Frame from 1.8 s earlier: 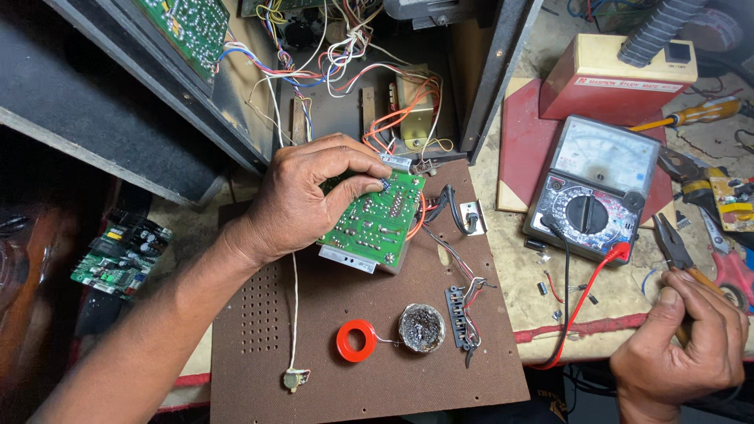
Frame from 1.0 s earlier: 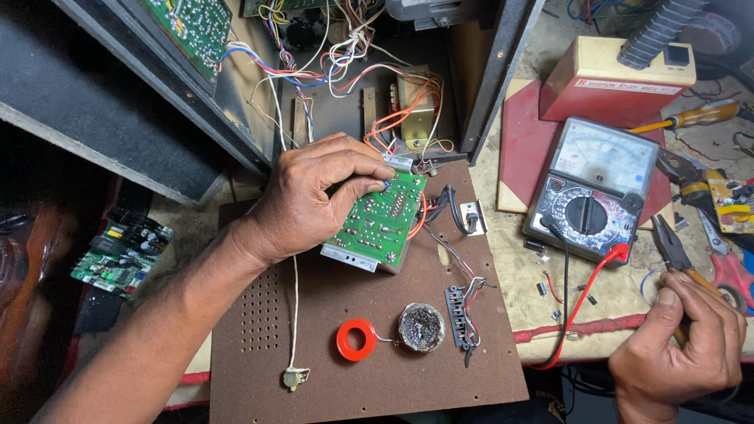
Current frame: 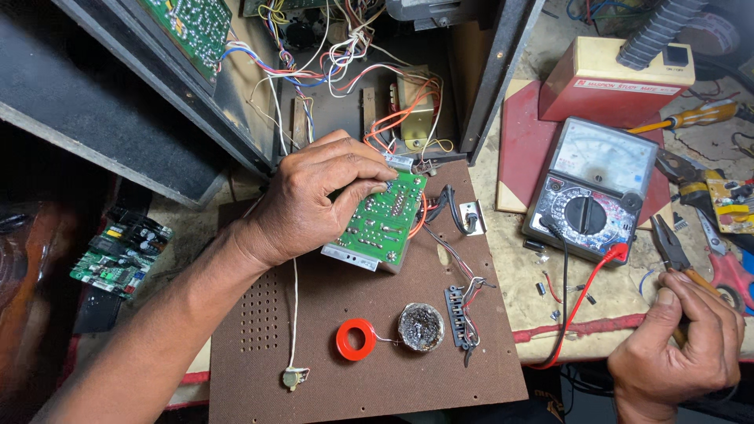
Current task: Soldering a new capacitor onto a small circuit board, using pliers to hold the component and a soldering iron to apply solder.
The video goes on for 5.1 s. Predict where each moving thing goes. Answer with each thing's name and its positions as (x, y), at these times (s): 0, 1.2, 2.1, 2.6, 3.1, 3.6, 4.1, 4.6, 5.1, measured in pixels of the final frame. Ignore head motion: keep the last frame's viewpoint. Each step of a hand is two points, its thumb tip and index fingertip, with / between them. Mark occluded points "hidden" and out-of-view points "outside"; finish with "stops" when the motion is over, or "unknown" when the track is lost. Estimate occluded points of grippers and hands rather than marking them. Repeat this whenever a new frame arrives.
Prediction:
small blue capacitor: (388, 184) (388, 185) (388, 185) (388, 184) (385, 181) (369, 154) (335, 267) (430, 384) (470, 343)
left hand: (385, 179)/(394, 176) (389, 183)/(395, 178) (392, 189)/(391, 181) (393, 191)/(395, 177) (393, 193)/(396, 170) (372, 161)/(374, 144) (350, 272)/(325, 236) (409, 414)/(422, 409) outside
right hand: (680, 288)/(670, 275) (679, 288)/(669, 275) (681, 288)/(671, 275) (679, 287)/(670, 276) (677, 286)/(667, 274) (680, 286)/(671, 276) (685, 308)/(690, 290) (440, 414)/(448, 394) outside/(433, 398)

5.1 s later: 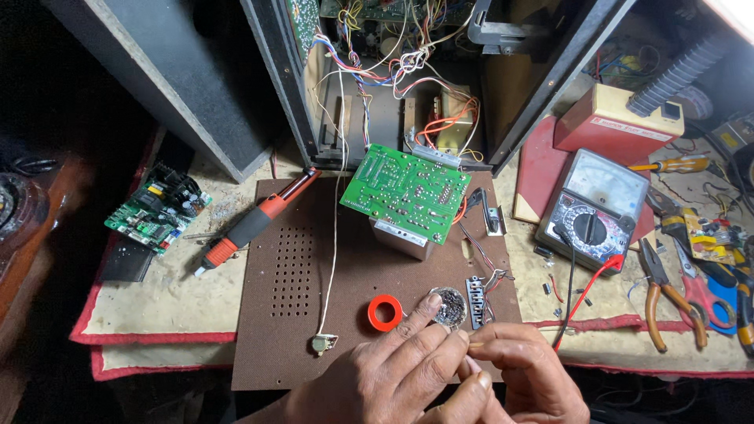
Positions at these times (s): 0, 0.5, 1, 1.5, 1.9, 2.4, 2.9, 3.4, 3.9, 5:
small blue capacitor: (505, 313) (525, 295) hidden hidden hidden hidden hidden (523, 244) (492, 254) (466, 275)
circuit board with metal heat sink: (405, 194) (405, 194) (403, 193) (430, 172) (441, 146) (434, 161) (429, 172) stops
left hand: (466, 376)/(488, 374) (370, 252)/(355, 222) (363, 242)/(361, 226) (383, 221)/(382, 179) (375, 190)/(377, 169) (375, 190)/(391, 182) (373, 201)/(380, 149) (378, 202)/(382, 159) stops
right hand: (481, 380)/(474, 354) (549, 301)/(526, 284) (389, 244)/(414, 214) (462, 179)/(464, 183) (507, 145)/(499, 162) (481, 177)/(470, 183) (503, 193)/(501, 183) (519, 252)/(510, 243) (495, 269)/(491, 242) (476, 292)/(472, 267)

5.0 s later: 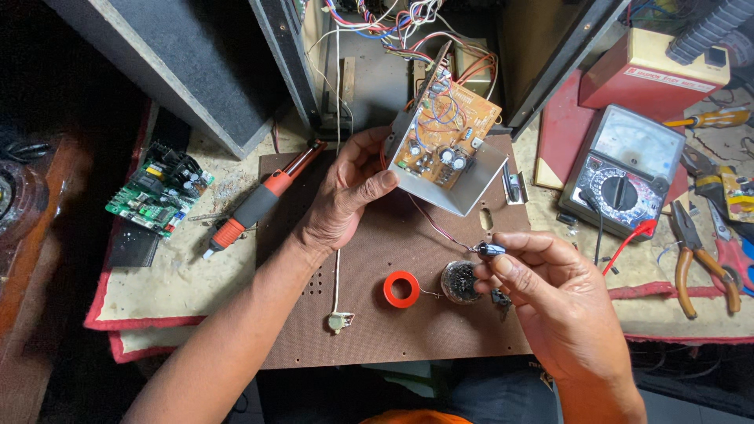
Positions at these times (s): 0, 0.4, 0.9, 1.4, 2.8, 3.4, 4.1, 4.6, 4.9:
small blue capacitor: (491, 250) (485, 250) (483, 249) (480, 252) (472, 255) (469, 257) (468, 257) (467, 251) (463, 252)
right hand: (503, 268)/(498, 242) (496, 267)/(489, 242) (495, 266)/(488, 241) (495, 268)/(483, 247) (485, 271)/(478, 252) (482, 272)/(474, 253) (478, 273)/(474, 253) (479, 268)/(470, 249) (473, 268)/(474, 245)

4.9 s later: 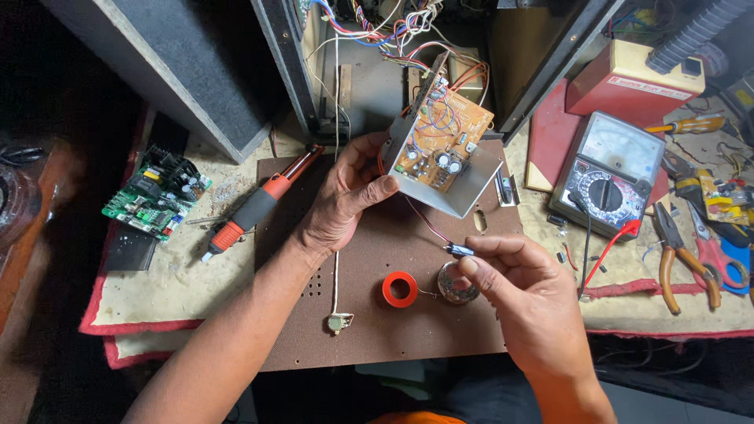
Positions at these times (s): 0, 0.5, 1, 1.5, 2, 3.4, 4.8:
circuit board with metal heat sink: (442, 143) (438, 139) (437, 135) (437, 133) (421, 134) (424, 127) (426, 128)
right hand: (470, 266)/(470, 244) (425, 183)/(431, 177) (428, 168)/(427, 177) (425, 166)/(433, 173) (418, 158)/(423, 181) (407, 164)/(435, 181) (398, 168)/(429, 178)

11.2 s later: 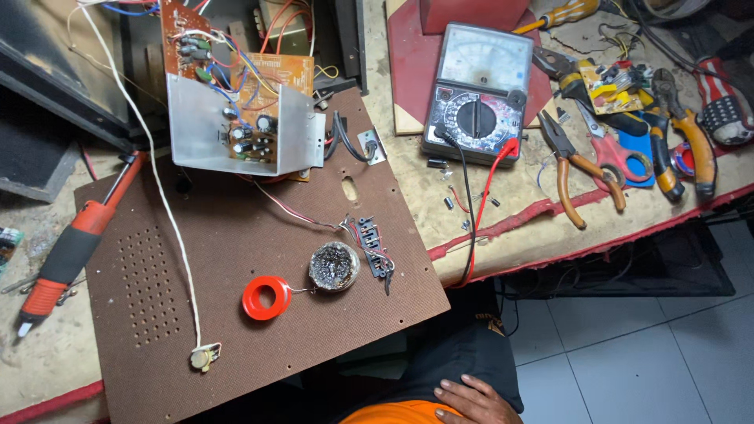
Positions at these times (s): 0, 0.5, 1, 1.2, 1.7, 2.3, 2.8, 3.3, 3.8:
right hand: outside/(435, 409) outside/(437, 414) outside/(439, 418) outside/(441, 421) outside/(448, 423) outside/(446, 404) outside/(444, 402) (635, 162)/(708, 121) (614, 119)/(656, 77)

